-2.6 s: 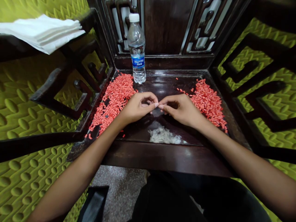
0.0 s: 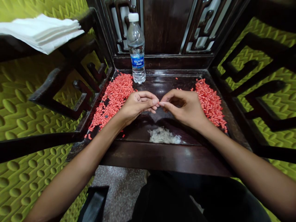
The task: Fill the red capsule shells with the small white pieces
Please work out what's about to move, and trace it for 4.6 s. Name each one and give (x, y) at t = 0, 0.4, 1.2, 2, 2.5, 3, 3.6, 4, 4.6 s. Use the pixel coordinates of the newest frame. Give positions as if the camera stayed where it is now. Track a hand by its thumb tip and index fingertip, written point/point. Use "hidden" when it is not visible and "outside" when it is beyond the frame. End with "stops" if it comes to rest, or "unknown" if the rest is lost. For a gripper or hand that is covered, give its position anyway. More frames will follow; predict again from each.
red capsule shell: (158, 103) (158, 104) (158, 101) (159, 102) (159, 103) (157, 102) (175, 92) hidden hidden
left hand: (163, 102)/(157, 102) (164, 102)/(157, 105) (162, 101)/(157, 103) (163, 102)/(158, 104) (165, 103)/(157, 107) (162, 99)/(157, 105) (133, 91)/(135, 90) (135, 99)/(135, 100) (134, 99)/(135, 100)
right hand: (157, 104)/(161, 106) (157, 106)/(161, 107) (160, 104)/(160, 106) (161, 103)/(161, 107) (159, 106)/(160, 109) (158, 107)/(158, 105) (171, 89)/(177, 92) (194, 94)/(201, 94) (159, 132)/(158, 134)

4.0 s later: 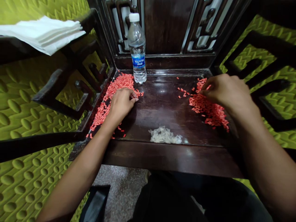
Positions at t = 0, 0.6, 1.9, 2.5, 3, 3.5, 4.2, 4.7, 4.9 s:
left hand: (136, 99)/(136, 100) (135, 99)/(136, 100) (159, 99)/(156, 98) (164, 104)/(161, 104) (164, 104)/(161, 104) (164, 102)/(161, 103) stops
right hand: (195, 94)/(202, 94) (160, 132)/(158, 134) (156, 120)/(158, 122) (160, 100)/(162, 100) (160, 101)/(161, 101) (161, 98)/(163, 99) (158, 101)/(161, 101) (160, 104)/(161, 104) (159, 104)/(161, 105)

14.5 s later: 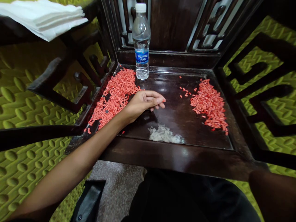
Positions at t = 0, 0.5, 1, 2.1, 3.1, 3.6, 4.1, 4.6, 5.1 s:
red capsule shell: (164, 101) (164, 101) (164, 100) (187, 92) hidden hidden hidden hidden hidden
red capsule shell: hidden hidden hidden hidden hidden (156, 96) (158, 97) (159, 96) (163, 97)
left hand: (170, 101)/(165, 103) (168, 100)/(165, 101) (167, 101)/(164, 98) (135, 95)/(135, 97) (141, 97)/(142, 99) (158, 97)/(157, 96) (162, 98)/(158, 97) (161, 96)/(160, 94) (165, 100)/(163, 96)

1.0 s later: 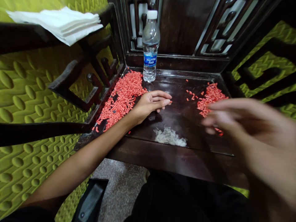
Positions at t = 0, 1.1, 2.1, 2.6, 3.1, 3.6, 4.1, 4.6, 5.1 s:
red capsule shell: (170, 102) (193, 95) hidden hidden hidden hidden hidden hidden hidden
red capsule shell: hidden hidden hidden (163, 98) (164, 99) (165, 98) (170, 99) stops
left hand: (174, 103)/(170, 100) (141, 96)/(140, 98) (147, 99)/(147, 100) (164, 99)/(163, 98) (168, 100)/(164, 99) (168, 98)/(166, 96) (171, 102)/(169, 98) stops
right hand: (201, 115)/(197, 106) (196, 98)/(193, 96) (158, 126)/(159, 129) (158, 123)/(163, 122) (158, 128)/(160, 129) (169, 103)/(172, 104) (171, 98)/(171, 99) (167, 99)/(170, 101) (169, 98)/(170, 101)

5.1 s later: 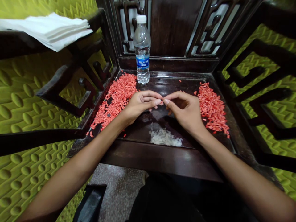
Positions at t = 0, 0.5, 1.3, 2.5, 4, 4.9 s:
right hand: (161, 99)/(163, 102) (162, 102)/(162, 102) (163, 104)/(163, 108) (159, 104)/(164, 102) stops

